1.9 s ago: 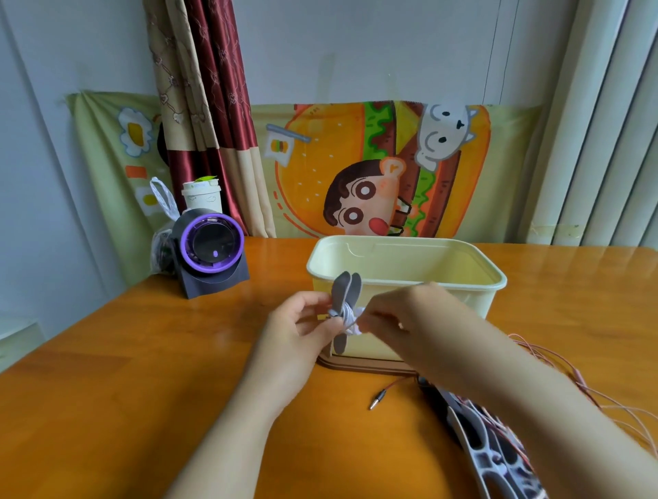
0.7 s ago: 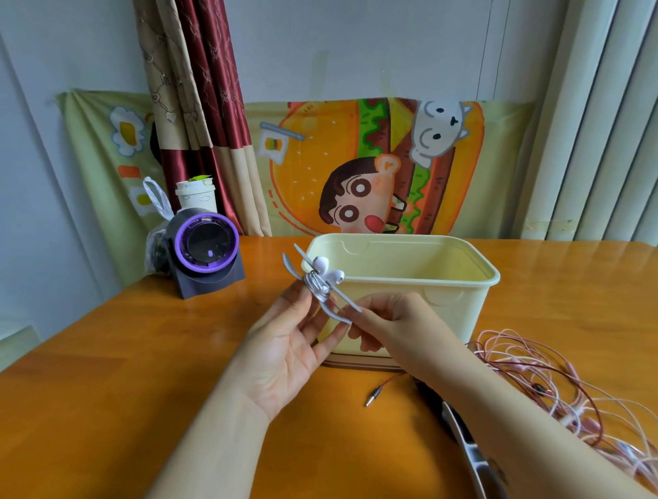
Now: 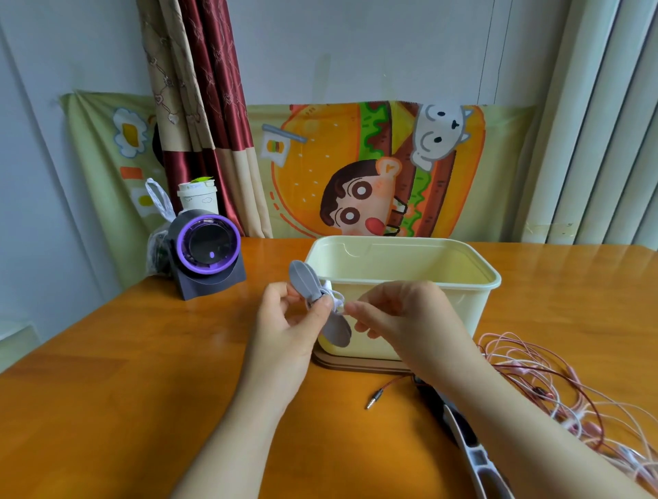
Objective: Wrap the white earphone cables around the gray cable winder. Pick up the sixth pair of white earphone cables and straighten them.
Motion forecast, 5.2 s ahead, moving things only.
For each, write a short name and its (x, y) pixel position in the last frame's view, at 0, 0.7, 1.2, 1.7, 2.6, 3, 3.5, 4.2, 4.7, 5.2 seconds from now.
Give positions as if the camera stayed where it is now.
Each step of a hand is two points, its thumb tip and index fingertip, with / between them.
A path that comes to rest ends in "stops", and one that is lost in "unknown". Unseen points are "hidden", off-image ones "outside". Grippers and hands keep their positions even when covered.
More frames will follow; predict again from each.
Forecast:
gray cable winder wrapped with white earphones: (322, 301) (347, 318) (296, 287) (307, 287) (328, 301) (334, 301) (331, 295) (366, 269) hidden hidden
left hand: (337, 295)/(317, 284) (355, 328)/(358, 291) (304, 289)/(300, 272) (322, 288)/(322, 273) (343, 304)/(344, 283) (345, 312)/(342, 275) unknown
right hand: (342, 303)/(348, 318) (349, 314)/(335, 311) (333, 321)/(337, 325) (361, 280)/(363, 291) (348, 308)/(345, 306) (348, 308)/(346, 305) (344, 315)/(335, 292) (380, 265)/(385, 258) (425, 277)/(417, 264) (555, 415)/(535, 410)

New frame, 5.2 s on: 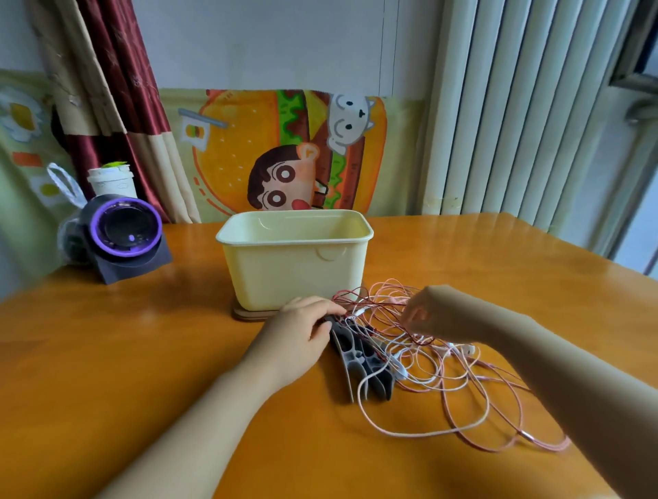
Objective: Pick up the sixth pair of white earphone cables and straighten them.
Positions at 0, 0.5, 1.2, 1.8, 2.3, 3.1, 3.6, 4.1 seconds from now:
white earphones: (401, 365) (401, 365) (393, 359) (391, 319) (383, 270) (358, 254) (274, 249) (250, 230)
dark red earphones: (375, 314) (375, 314) (375, 314) (385, 287) (401, 277) (383, 305) (394, 295) (411, 246)
tangled pink earphones: (452, 370) (452, 370) (452, 370) (452, 370) (452, 370) (452, 370) (452, 370) (438, 305)
left hand: (326, 316)/(348, 305) (336, 344)/(358, 326) (334, 344)/(354, 321) (311, 249)/(329, 240) (357, 219)/(373, 213) (334, 134)/(338, 146) (198, 151)/(233, 189) (219, 138)/(251, 192)
right hand: (403, 323)/(394, 324) (384, 305)/(353, 296) (370, 308)/(353, 310) (368, 234)/(366, 230) (410, 191)/(396, 217) (345, 220)/(336, 214) (420, 239)/(404, 264) (459, 104)/(426, 143)

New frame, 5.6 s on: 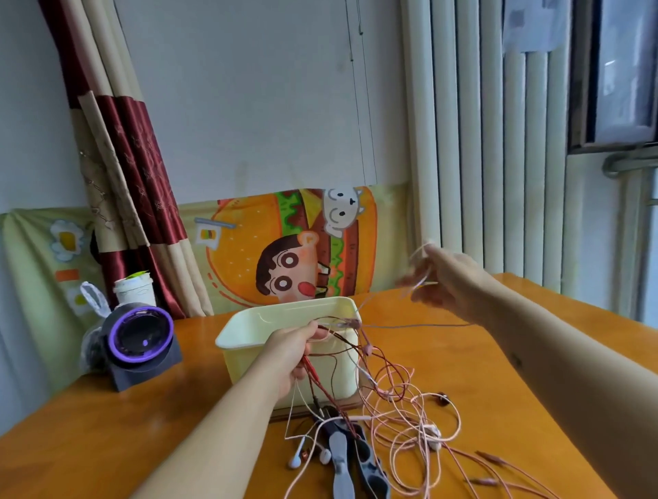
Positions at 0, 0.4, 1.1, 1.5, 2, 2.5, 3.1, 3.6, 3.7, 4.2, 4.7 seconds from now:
white earphones: (334, 376) (370, 345) (241, 276) (171, 357) (193, 483) (199, 482) (204, 463) (242, 376) (211, 463) (233, 466) (267, 388)
gray cable winder: (340, 465) (340, 465) (340, 465) (340, 465) (340, 465) (340, 465) (340, 465) (340, 465) (340, 465) (343, 487) (330, 449)
dark red earphones: (334, 370) (340, 376) (332, 409) stops
tangled pink earphones: (406, 417) (411, 422) (412, 430) (412, 430) (412, 430) (412, 430) (395, 436) (386, 447) (396, 441) (373, 454) (373, 454)
left hand: (313, 321)/(328, 334) (331, 327)/(331, 343) (199, 219)/(225, 212) (146, 288)/(178, 292) (155, 480)/(156, 482) (227, 425)/(242, 387) (216, 383)/(222, 387) (322, 375)/(327, 380) (355, 376)/(363, 380) (322, 474)/(358, 465) (337, 425)/(350, 428)
right hand: (422, 244)/(406, 275) (463, 209)/(438, 216) (327, 248)/(351, 263) (274, 310)/(285, 340) (230, 287)/(248, 298) (212, 287)/(231, 305) (240, 293)/(262, 311) (258, 276)/(268, 303) (261, 278)/(270, 307) (274, 294)/(279, 323) (286, 290)/(289, 320)

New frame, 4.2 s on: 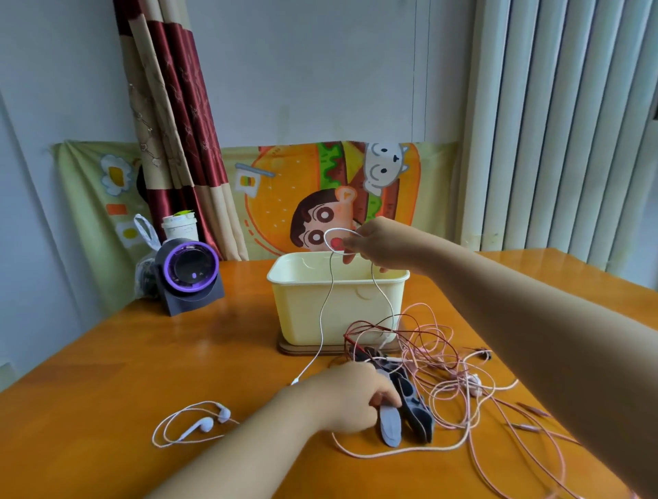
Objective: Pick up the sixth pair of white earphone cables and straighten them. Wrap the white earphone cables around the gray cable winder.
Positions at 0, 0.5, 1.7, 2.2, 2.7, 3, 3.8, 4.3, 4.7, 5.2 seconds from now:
white earphones: (295, 381) (327, 319) (224, 401) (218, 395) (211, 364) (236, 356) (249, 360) (291, 372) (310, 381) (278, 377)
gray cable winder: (389, 414) (382, 380) (134, 372) (167, 366) (202, 308) (244, 307) (252, 339) (299, 365) (312, 372) (278, 337)
left hand: (373, 400)/(405, 397) (393, 358)/(405, 363) (135, 333)/(150, 341) (173, 352)/(178, 327) (211, 275)/(231, 279) (263, 303)/(275, 277) (269, 334)/(278, 290) (307, 361)/(324, 336) (313, 369)/(337, 350) (282, 320)/(293, 304)
right hand: (339, 232)/(340, 262) (351, 230)/(352, 259) (224, 340)/(227, 333) (243, 414)/(245, 409) (210, 245)/(219, 258) (228, 216)/(238, 230) (231, 191)/(239, 204) (237, 189)/(245, 203) (259, 243)/(268, 254) (288, 315)/(286, 308)

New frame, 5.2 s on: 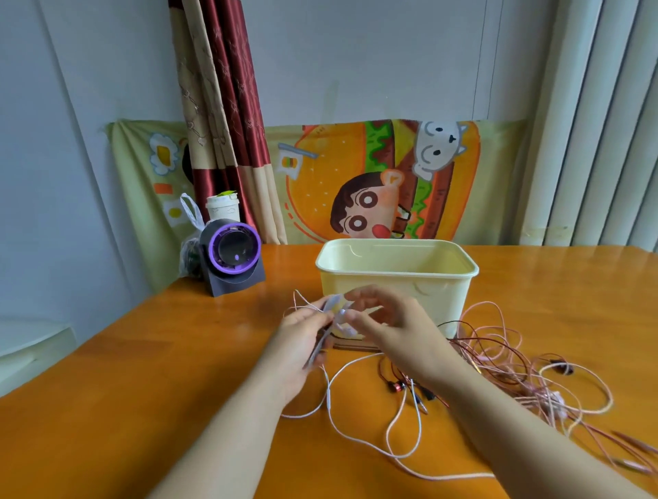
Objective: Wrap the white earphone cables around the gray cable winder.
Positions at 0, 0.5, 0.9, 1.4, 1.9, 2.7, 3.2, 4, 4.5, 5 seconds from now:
white earphones: (329, 376) (330, 381) (329, 384) (329, 394) (330, 390) (330, 389) (331, 389) (337, 391) (345, 382) (339, 378)
gray cable winder: (325, 329) (348, 315) (340, 310) (345, 343) (349, 334) (351, 337) (352, 344) (360, 369) (362, 344) (320, 308)
left hand: (331, 312)/(343, 295) (350, 308)/(355, 285) (347, 304)/(349, 279) (358, 323)/(374, 324) (353, 319)/(366, 311) (360, 327)/(372, 319) (368, 344)/(376, 335) (368, 375)/(369, 344) (375, 359)/(364, 315) (327, 301)/(322, 289)
right hand: (343, 309)/(339, 300) (374, 310)/(363, 314) (368, 323)/(364, 318) (361, 342)/(352, 333) (369, 321)/(367, 321) (374, 339)/(362, 332) (376, 306)/(342, 313) (367, 343)/(370, 344) (357, 330)/(356, 333) (333, 305)/(337, 306)

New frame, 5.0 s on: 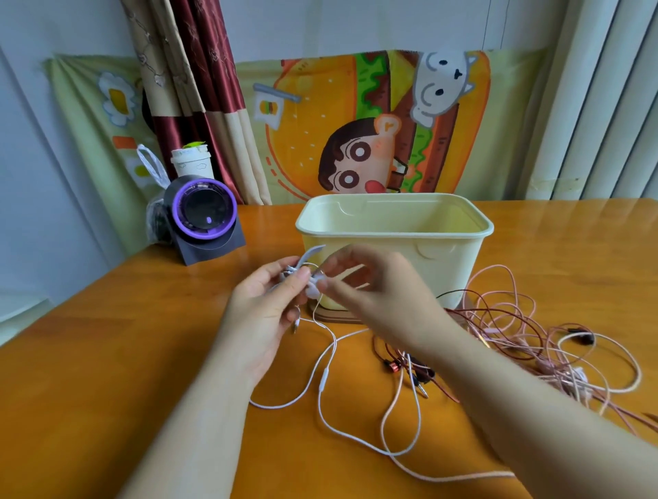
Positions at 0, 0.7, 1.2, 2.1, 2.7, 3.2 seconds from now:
white earphones: (325, 365) (325, 366) (325, 367) (328, 381) (327, 371) (328, 362)
gray cable winder: (301, 280) (312, 274) (336, 295) (365, 357) (355, 335) (335, 289)
left hand: (309, 272)/(305, 257) (321, 275)/(317, 254) (344, 297)/(337, 265) (367, 352)/(353, 267) (370, 337)/(349, 261) (352, 291)/(323, 235)
right hand: (317, 277)/(321, 278) (320, 288)/(319, 288) (355, 236)/(351, 242) (324, 312)/(338, 343) (326, 290)/(339, 334) (340, 298)/(347, 329)

